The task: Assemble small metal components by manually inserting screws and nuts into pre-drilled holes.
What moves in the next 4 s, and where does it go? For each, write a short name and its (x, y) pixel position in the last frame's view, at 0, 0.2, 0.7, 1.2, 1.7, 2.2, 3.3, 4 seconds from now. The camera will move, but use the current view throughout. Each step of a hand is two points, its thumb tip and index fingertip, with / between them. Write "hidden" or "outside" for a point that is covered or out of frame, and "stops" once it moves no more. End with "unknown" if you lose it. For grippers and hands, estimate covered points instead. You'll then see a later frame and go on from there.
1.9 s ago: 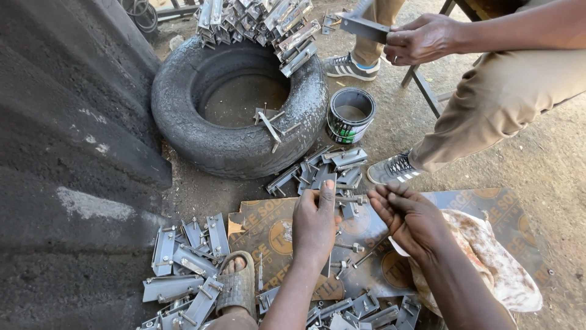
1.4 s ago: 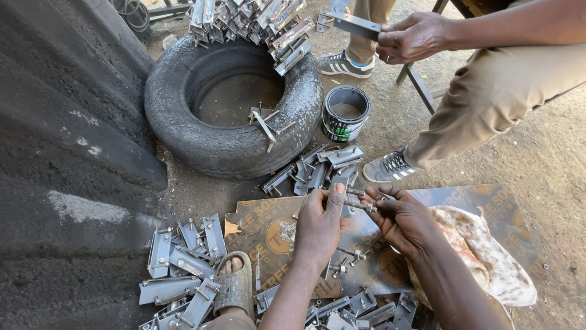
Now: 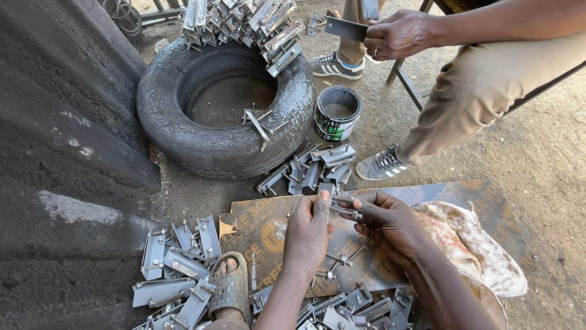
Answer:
right hand: (353, 202)/(358, 205) (353, 204)/(355, 196) (355, 190)/(346, 207) (346, 202)/(333, 203) (354, 194)/(342, 201) (345, 202)/(341, 219) (351, 195)/(351, 214) (352, 196)/(354, 220)

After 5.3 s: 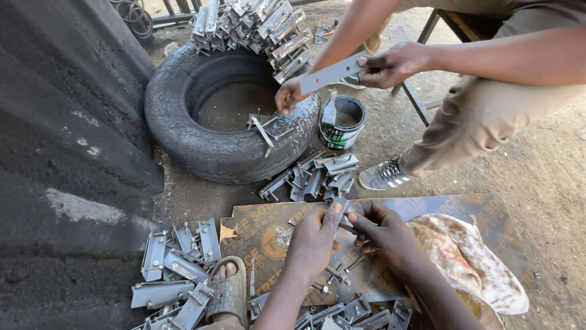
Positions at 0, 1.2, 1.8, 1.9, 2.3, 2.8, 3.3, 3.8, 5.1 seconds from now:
grey metal bracket with bolts: (333, 229) (325, 225) (333, 230) (335, 231) (335, 231) (329, 228) (333, 225) (342, 224) (160, 296)
left hand: (335, 202)/(339, 227) (325, 196)/(325, 227) (339, 204)/(338, 233) (339, 205)/(337, 232) (340, 205)/(337, 231) (335, 202)/(337, 231) (335, 199)/(335, 230) (341, 201)/(338, 227) (229, 267)/(234, 253)
right hand: (350, 212)/(356, 222) (349, 216)/(346, 207) (345, 220)/(353, 225) (348, 217)/(358, 229) (349, 214)/(354, 235) (340, 227)/(342, 220) (343, 232)/(349, 221) (347, 228)/(350, 215) (294, 282)/(294, 278)

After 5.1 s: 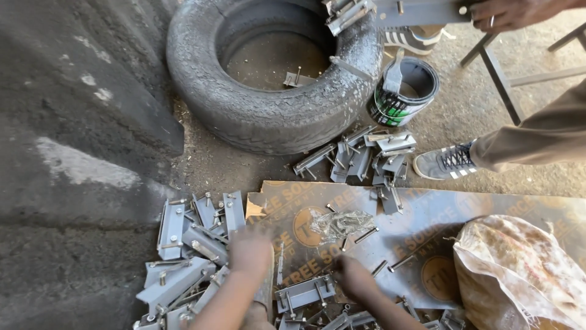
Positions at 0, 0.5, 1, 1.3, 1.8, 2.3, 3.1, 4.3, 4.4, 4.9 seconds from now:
grey metal bracket with bolts: (390, 198) (390, 198) (390, 198) (390, 198) (390, 198) (391, 198) (395, 203) (397, 180) (395, 181) (426, 202)
left hand: (257, 251)/(263, 235) (328, 265)/(326, 265) (325, 256)/(327, 255) (335, 253)/(337, 251) (339, 246)/(337, 239) (366, 214)/(363, 216) (375, 197)/(369, 207) (388, 202)/(380, 198) (389, 205)/(383, 200) (414, 212)/(412, 212)
right hand: (330, 275)/(329, 270) (340, 276)/(336, 269) (337, 255)/(339, 254) (342, 248)/(341, 244) (401, 214)/(396, 222) (396, 210)/(399, 217) (403, 223)/(402, 221) (400, 192)/(404, 201) (401, 196)/(405, 204) (430, 215)/(430, 218)

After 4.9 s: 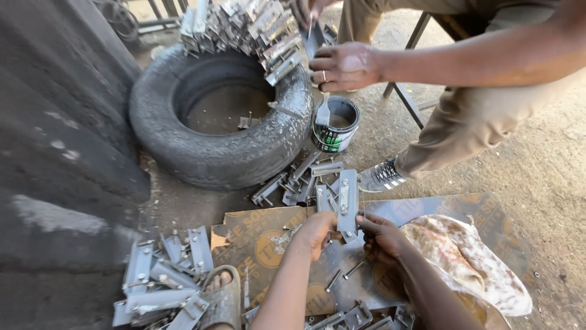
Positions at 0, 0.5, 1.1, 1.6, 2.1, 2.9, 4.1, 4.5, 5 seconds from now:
grey metal bracket with bolts: (347, 204) (323, 210) (288, 200) (303, 205) (302, 208) (301, 210) (305, 211) (309, 212) (302, 211)
small steel nut: hidden hidden hidden (340, 228) (340, 235) (339, 238) (340, 239) (341, 244) (336, 241)
left hand: (341, 214)/(343, 215) (329, 192)/(322, 200) (279, 173)/(290, 187) (281, 178)/(311, 196) (284, 182)/(306, 196) (280, 185)/(306, 200) (284, 184)/(312, 197) (288, 184)/(315, 199) (281, 185)/(310, 199)
right hand: (354, 214)/(356, 218) (324, 240)/(327, 228) (357, 222)/(348, 217) (340, 234)/(337, 228) (337, 241)/(340, 230) (332, 239)/(333, 229) (343, 236)/(345, 247) (345, 228)/(346, 247) (331, 246)/(329, 237)

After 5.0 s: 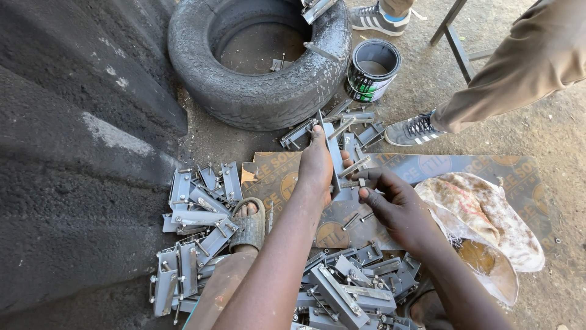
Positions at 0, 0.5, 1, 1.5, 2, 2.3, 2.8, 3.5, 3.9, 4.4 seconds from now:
small steel nut: (362, 182) (361, 188) (363, 192) (356, 190) (359, 196) (355, 192) (356, 193) (356, 194) (356, 199) (356, 204)
small steel nut: hidden hidden hidden hidden hidden hidden hidden (387, 176) (374, 180) (374, 188)
left hand: (314, 128)/(340, 145) (318, 130)/(342, 148) (329, 125)/(349, 149) (320, 122)/(341, 143) (330, 129)/(347, 150) (326, 124)/(345, 145) (324, 124)/(341, 145) (320, 130)/(339, 153) (327, 132)/(340, 154) (340, 131)/(344, 158)
right hand: (357, 187)/(356, 179) (361, 187)/(357, 202) (364, 180)/(358, 213) (346, 188)/(339, 182) (360, 186)/(356, 219) (356, 191)/(346, 211) (373, 176)/(370, 205) (387, 176)/(375, 167) (372, 185)/(369, 170) (375, 180)/(373, 193)

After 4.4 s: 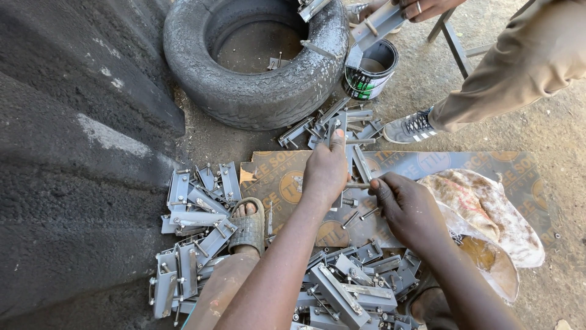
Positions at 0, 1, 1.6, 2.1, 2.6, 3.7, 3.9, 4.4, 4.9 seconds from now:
grey metal bracket with bolts: (338, 161) (334, 159) (335, 159) (336, 159) (335, 159) (295, 156) (297, 159) (327, 175) (349, 178)
small steel nut: (355, 203) (353, 199) (355, 198) (356, 198) (356, 197) hidden hidden (345, 211) (369, 219)
small steel nut: (373, 186) (372, 180) (374, 181) (372, 181) (372, 180) hidden hidden hidden (380, 200)
small steel nut: hidden hidden hidden hidden hidden hidden hidden (370, 168) (397, 163)
left hand: (338, 129)/(342, 156) (333, 128)/(343, 155) (332, 127)/(344, 156) (332, 130)/(340, 153) (331, 129)/(343, 153) (287, 137)/(298, 153) (289, 141)/(300, 157) (323, 146)/(330, 169) (346, 152)/(346, 172)
right hand: (374, 177)/(372, 191) (370, 184)/(372, 180) (381, 173)/(379, 188) (367, 185)/(376, 178) (372, 185)/(386, 185) (317, 202)/(320, 194) (319, 205)/(321, 200) (368, 171)/(369, 164) (390, 166)/(401, 170)

